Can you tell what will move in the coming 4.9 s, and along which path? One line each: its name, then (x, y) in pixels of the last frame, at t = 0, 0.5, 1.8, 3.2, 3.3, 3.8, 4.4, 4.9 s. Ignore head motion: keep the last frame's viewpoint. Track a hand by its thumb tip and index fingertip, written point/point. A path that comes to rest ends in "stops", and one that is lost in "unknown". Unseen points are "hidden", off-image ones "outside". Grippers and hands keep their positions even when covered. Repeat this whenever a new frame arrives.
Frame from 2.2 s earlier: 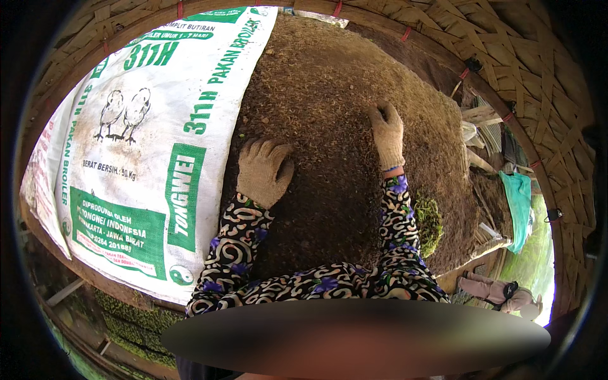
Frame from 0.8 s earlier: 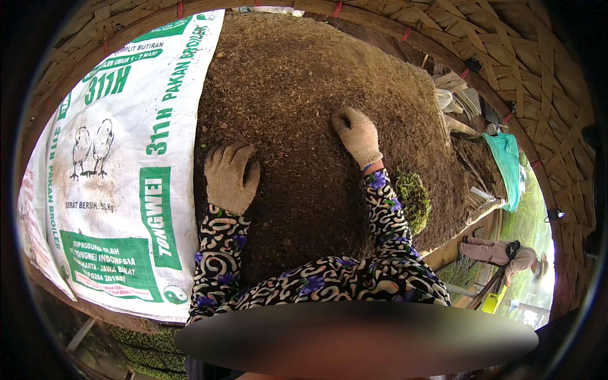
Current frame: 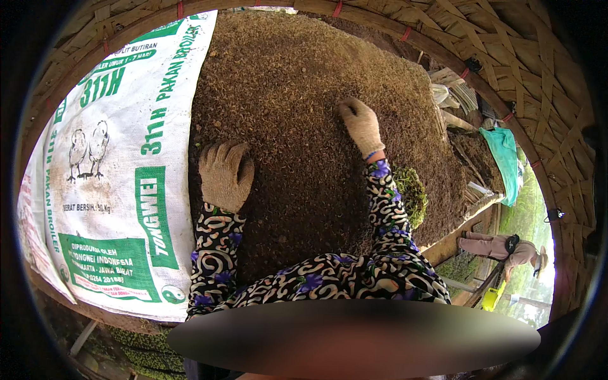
left hand: (248, 162)/(242, 144) (248, 160)/(243, 143) (243, 144)/(238, 127) (275, 247)/(268, 228) (277, 246)/(268, 228) (281, 245)/(271, 227) (285, 246)/(280, 228) (286, 247)/(282, 229)
right hand: (341, 107)/(344, 103) (372, 115)/(374, 113) (433, 170)/(434, 163) (332, 205)/(331, 196) (327, 223)/(328, 215) (320, 170)/(322, 159) (358, 165)/(368, 159) (374, 196)/(377, 185)

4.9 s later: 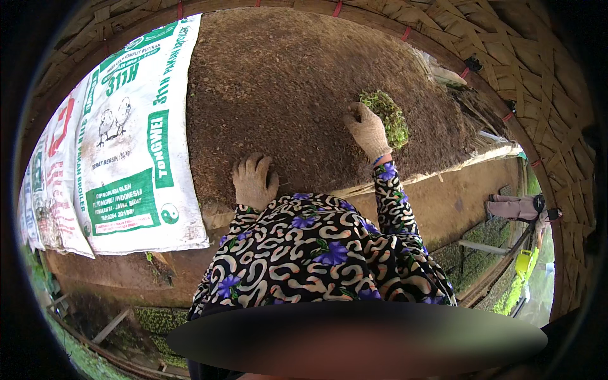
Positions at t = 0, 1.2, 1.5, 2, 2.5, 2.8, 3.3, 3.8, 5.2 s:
small yellowish plastic tray: (389, 122) (389, 122) (389, 122) (389, 122) (389, 122) (389, 122) (389, 122) (389, 122) (372, 122)
pile of green seedlings: (388, 117) (377, 112) (383, 118) (377, 112) (386, 117) (388, 118) (383, 119) (383, 119) (373, 117)
right hand: (345, 118)/(349, 110) (384, 120)/(398, 105) (399, 121)/(408, 112) (380, 122)/(401, 103) (402, 115)/(415, 106) (409, 111)/(420, 103) (403, 121)/(416, 105) (416, 125)/(421, 121) (375, 152)/(382, 142)

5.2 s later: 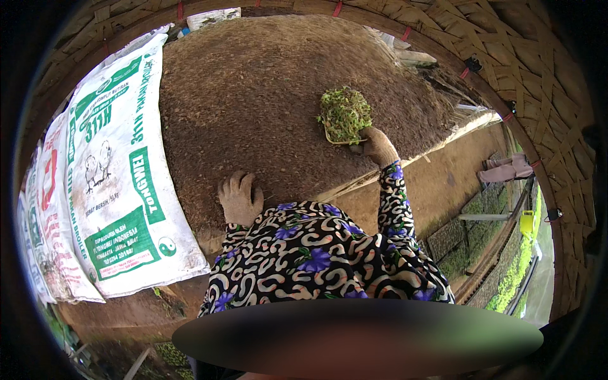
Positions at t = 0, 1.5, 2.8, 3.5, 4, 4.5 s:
small yellowish plastic tray: (345, 120) (323, 102) (372, 101) stops
pile of green seedlings: (345, 114) (295, 123) (300, 110) (306, 117) (301, 115) (300, 115)
left hand: (256, 190)/(249, 175) (256, 189)/(250, 175) (302, 146)/(302, 123) (275, 131)/(267, 113) (280, 130)/(272, 111) (284, 137)/(278, 121)
right hand: (354, 148)/(359, 136) (328, 122)/(349, 96) (328, 113)/(332, 100) (342, 110)/(343, 98) (320, 125)/(326, 113) (317, 136)/(319, 119)

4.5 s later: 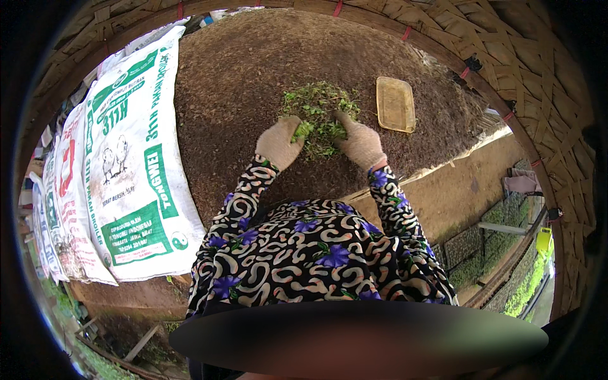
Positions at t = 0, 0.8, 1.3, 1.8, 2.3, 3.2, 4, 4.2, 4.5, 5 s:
left hand: (301, 138)/(296, 120) (303, 136)/(289, 116) (319, 151)/(307, 114) (304, 139)/(287, 113) (303, 145)/(292, 115) (312, 155)/(312, 137) (297, 145)/(295, 127) (303, 152)/(303, 129) (292, 131)/(287, 118) (299, 137)/(293, 121)
right hand: (337, 137)/(340, 120) (345, 122)/(345, 108) (313, 140)/(318, 136) (397, 94)/(404, 89) (333, 119)/(348, 102) (335, 129)/(340, 116) (339, 145)/(344, 132) (329, 155)/(330, 137) (346, 132)/(353, 118) (339, 119)/(344, 106)

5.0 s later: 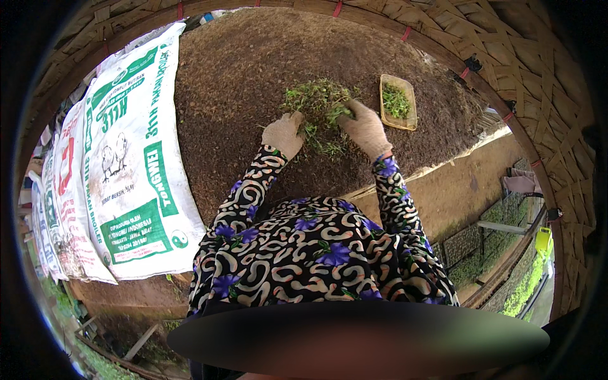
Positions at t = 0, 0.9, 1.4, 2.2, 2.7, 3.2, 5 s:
pile of green seedlings: (319, 112) (318, 111) (316, 112) (317, 112) (339, 119) (339, 119) (316, 113)
left hand: (301, 134)/(294, 119) (275, 136)/(266, 120) (280, 148)/(274, 124) (275, 130)/(266, 117) (357, 80)/(350, 67) (349, 76)/(341, 54) (291, 134)/(283, 113)
right hand: (340, 117)/(346, 104) (322, 138)/(326, 122) (341, 120)/(347, 106) (340, 115)/(348, 103) (417, 91)/(424, 85) (422, 105)/(428, 90) (335, 114)/(340, 99)

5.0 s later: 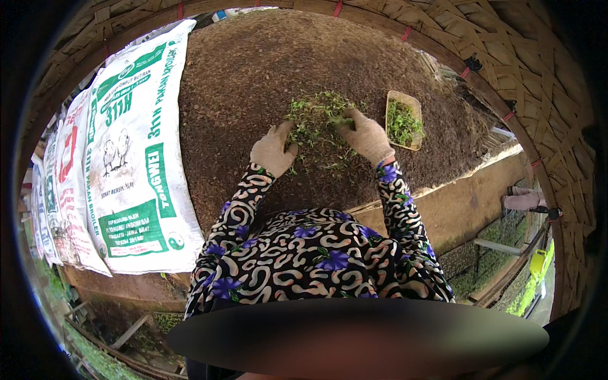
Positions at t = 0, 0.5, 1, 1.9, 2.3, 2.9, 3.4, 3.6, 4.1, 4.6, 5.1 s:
left hand: (294, 146)/(287, 123) (283, 134)/(278, 127) (290, 134)/(287, 127) (283, 151)/(278, 139) stops
right hand: (339, 129)/(346, 113) (355, 131)/(359, 122) (355, 135)/(362, 123) (336, 108)/(348, 99) (356, 93)/(364, 84) (360, 91)/(365, 86) (358, 112)/(361, 107) (348, 118)/(351, 106) (362, 115)/(369, 104) (349, 117)/(354, 105) (350, 95)/(355, 83)

